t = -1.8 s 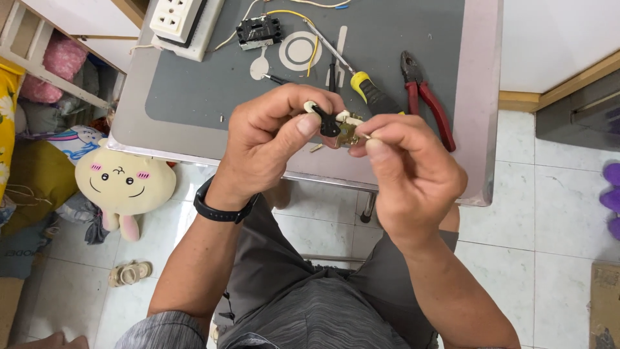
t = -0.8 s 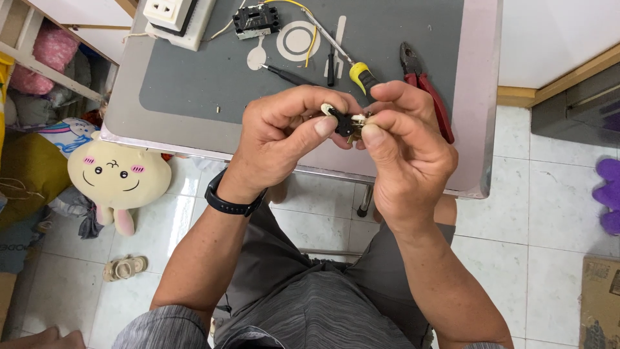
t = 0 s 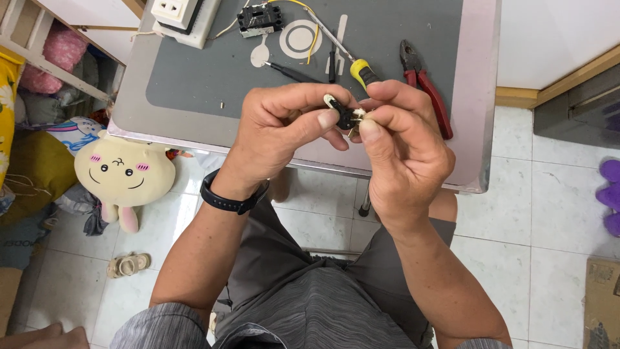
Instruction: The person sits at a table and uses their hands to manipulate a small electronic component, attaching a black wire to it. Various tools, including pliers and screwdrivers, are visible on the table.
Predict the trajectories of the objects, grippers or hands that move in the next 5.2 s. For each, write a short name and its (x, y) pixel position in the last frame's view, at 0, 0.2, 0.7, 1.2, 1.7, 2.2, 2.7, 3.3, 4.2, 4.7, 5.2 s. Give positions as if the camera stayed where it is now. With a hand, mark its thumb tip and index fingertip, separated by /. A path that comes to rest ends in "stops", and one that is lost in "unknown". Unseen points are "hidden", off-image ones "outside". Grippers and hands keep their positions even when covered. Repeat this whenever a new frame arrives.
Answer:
brass switch mechanism with white plastic arm: (355, 122) (355, 123) (361, 121) (362, 133) (364, 127) (356, 125) (350, 124) (341, 130) (333, 123) stops
black toggle lever with white tip: (340, 111) (340, 113) (351, 110) (358, 109) (355, 108) (345, 102) (342, 101) (351, 110) (342, 105) stops
small U-shaped wire clip: (356, 118) (357, 119) (364, 112) (373, 107) (381, 102) (389, 98) (380, 105) (371, 110) (357, 117) (347, 118) (343, 119)
left hand: (337, 116)/(350, 103) (337, 118)/(350, 102) (350, 111)/(355, 110) (356, 110)/(357, 114) (365, 131)/(348, 136) (353, 124)/(357, 112) (346, 137)/(342, 93) (337, 144)/(339, 102) (331, 135)/(329, 98) stops
right hand: (369, 122)/(365, 121) (368, 121)/(364, 125) (372, 111)/(360, 109) (367, 106)/(362, 107) (373, 105)/(367, 111) (395, 102)/(394, 92) (386, 110)/(376, 107) (381, 101)/(370, 102) (365, 121)/(362, 121) (354, 121)/(351, 125) (352, 122)/(345, 124)

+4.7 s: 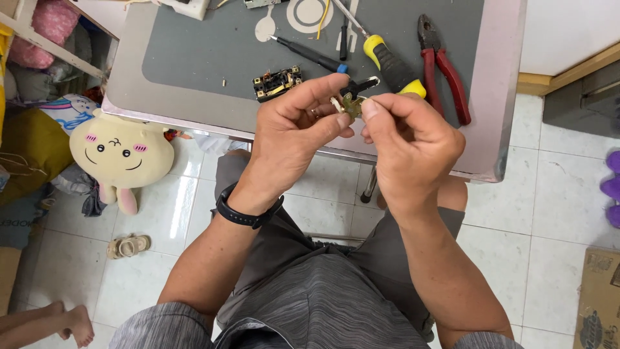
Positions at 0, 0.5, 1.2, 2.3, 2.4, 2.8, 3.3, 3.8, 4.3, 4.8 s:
brass switch mechanism with white plastic arm: (351, 106) (346, 106) (346, 105) (353, 112) (353, 112) (348, 113) (356, 126) (358, 112) (364, 120) (366, 116)
black toggle lever with white tip: (360, 86) (356, 85) (359, 86) (365, 93) (365, 94) (361, 102) (372, 113) (372, 106) (378, 110) (379, 106)
small U-shaped wire clip: (363, 99) (359, 101) (357, 106) (366, 104) (367, 105) (359, 110) (359, 116) (359, 106) (367, 114) (370, 111)
left hand: (347, 120)/(345, 79) (343, 117)/(341, 78) (347, 122)/(345, 80) (352, 121)/(351, 90) (350, 121)/(348, 88) (347, 124)/(348, 96) (348, 123)/(354, 97) (357, 125)/(357, 87) (357, 129)/(362, 97) (361, 125)/(370, 94)
right hand: (370, 102)/(367, 107) (369, 104)/(361, 106) (366, 108)/(361, 122) (376, 112)/(374, 116) (379, 110)/(375, 112) (369, 112)/(363, 121) (370, 121)/(371, 106) (381, 121)/(380, 96) (391, 115)/(382, 110) (392, 111)/(382, 107)

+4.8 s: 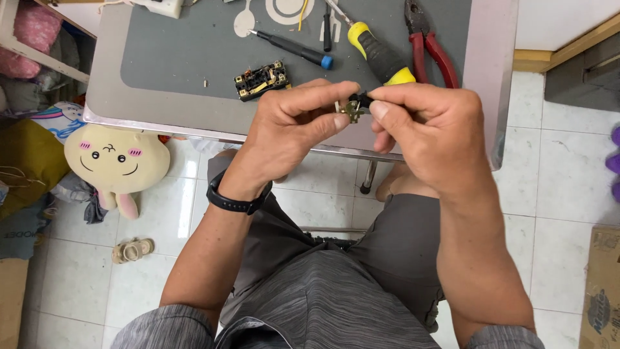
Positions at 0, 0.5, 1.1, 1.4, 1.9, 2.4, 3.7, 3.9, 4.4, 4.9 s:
brass switch mechanism with white plastic arm: (351, 111) (353, 113) (358, 121) (357, 111) (360, 109) (357, 93) (353, 80) (358, 82) (345, 74) (351, 80)
black toggle lever with white tip: (364, 99) (370, 100) (373, 105) (372, 97) (376, 95) (376, 91) (363, 92) (365, 97) (366, 88) hidden
small U-shaped wire clip: (355, 106) (362, 107) (365, 113) (364, 104) (365, 97) (366, 90) (359, 77) stops
left hand: (347, 120)/(354, 87) (354, 127)/(364, 83) (358, 126)/(363, 94) (362, 119)/(358, 81) (356, 126)/(363, 87) (346, 85)/(369, 86) (340, 71)/(352, 79) (349, 77)/(357, 80) (332, 68)/(344, 69) (338, 76)/(350, 71)
right hand: (378, 104)/(367, 100) (381, 105)/(373, 102) (389, 107)/(377, 111) (379, 104)/(372, 107) (380, 96)/(373, 86) (385, 74)/(379, 92) (369, 100)/(366, 103) (370, 101)/(371, 115) (378, 96)/(377, 109) (358, 93)/(357, 81)

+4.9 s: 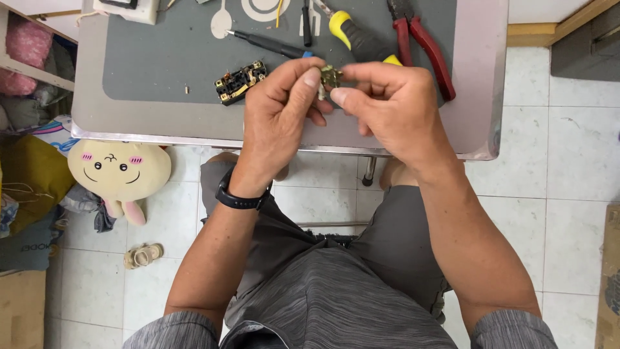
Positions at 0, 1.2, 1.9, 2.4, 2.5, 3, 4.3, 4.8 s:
brass switch mechanism with white plastic arm: (328, 78) (318, 74) (314, 72) (319, 78) (321, 83) (311, 80) (272, 74) (303, 94)
small U-shaped wire clip: (337, 79) (324, 77) (321, 74) (327, 82) (327, 86) (319, 88) (317, 65) (317, 65)
left hand: (313, 75)/(327, 68) (307, 67)/(314, 82) (306, 67)/(316, 79) (308, 78)/(321, 66) (314, 86)/(325, 70) (310, 86)/(318, 63) (270, 77)/(268, 74) (286, 89)/(299, 93)
right hand: (338, 90)/(336, 78) (328, 82)/(324, 93) (324, 79)/(315, 71) (331, 76)/(320, 81) (331, 79)/(321, 85) (327, 82)/(321, 92) (364, 62)/(365, 61) (364, 110)/(365, 104)

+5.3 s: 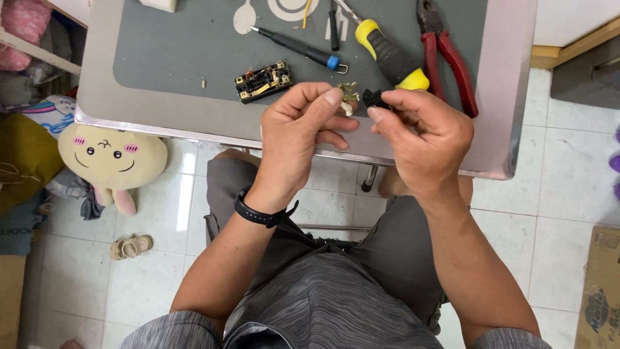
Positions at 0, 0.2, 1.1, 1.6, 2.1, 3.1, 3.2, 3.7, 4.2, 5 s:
brass switch mechanism with white plastic arm: (348, 96) (348, 96) (344, 104) (341, 109) (342, 108) (348, 110) (348, 110) (355, 117) stops
black toggle lever with white tip: (374, 99) (368, 103) (361, 108) (360, 112) (362, 117) (385, 103) (370, 114) stops
left hand: (336, 94)/(340, 99) (336, 94)/(341, 99) (336, 101)/(340, 100) (337, 115)/(340, 91) (339, 118)/(336, 87) (340, 112)/(345, 89) (341, 112)/(345, 87) (345, 116)/(356, 95) (345, 110)/(352, 88) (347, 112)/(355, 93)
right hand: (371, 106)/(384, 98) (366, 110)/(380, 102) (368, 111)/(371, 103) (371, 114)/(370, 101) (368, 126)/(376, 114) (395, 114)/(384, 109) (385, 119)/(372, 118) (380, 122)/(368, 129) (389, 122)/(374, 127) (382, 124)/(377, 112)

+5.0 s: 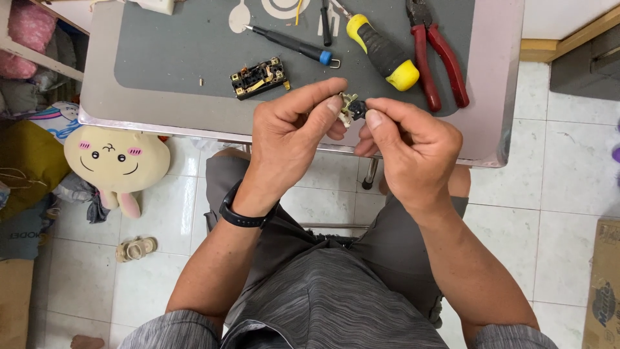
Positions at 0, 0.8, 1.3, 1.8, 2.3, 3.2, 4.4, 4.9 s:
brass switch mechanism with white plastic arm: (346, 107) (318, 104) (287, 98) (295, 92) (385, 19) (415, 72) (344, 78) (333, 93)
black toggle lever with white tip: (358, 110) (337, 100) (310, 93) (296, 76) (363, 96) (361, 49) (317, 57) (313, 81)
left hand: (337, 103)/(345, 84) (329, 115)/(325, 82) (297, 103)/(288, 68) (299, 114)/(296, 53) (270, 67)/(256, 40) (361, 64)/(369, 50) (309, 67)/(305, 50) (303, 90)/(296, 76)
right hand: (372, 114)/(367, 103) (340, 98)/(331, 90) (300, 97)/(285, 82) (308, 108)/(301, 88) (388, 37)/(386, 31) (425, 83)/(423, 78) (365, 68)/(354, 84) (350, 87)/(344, 93)

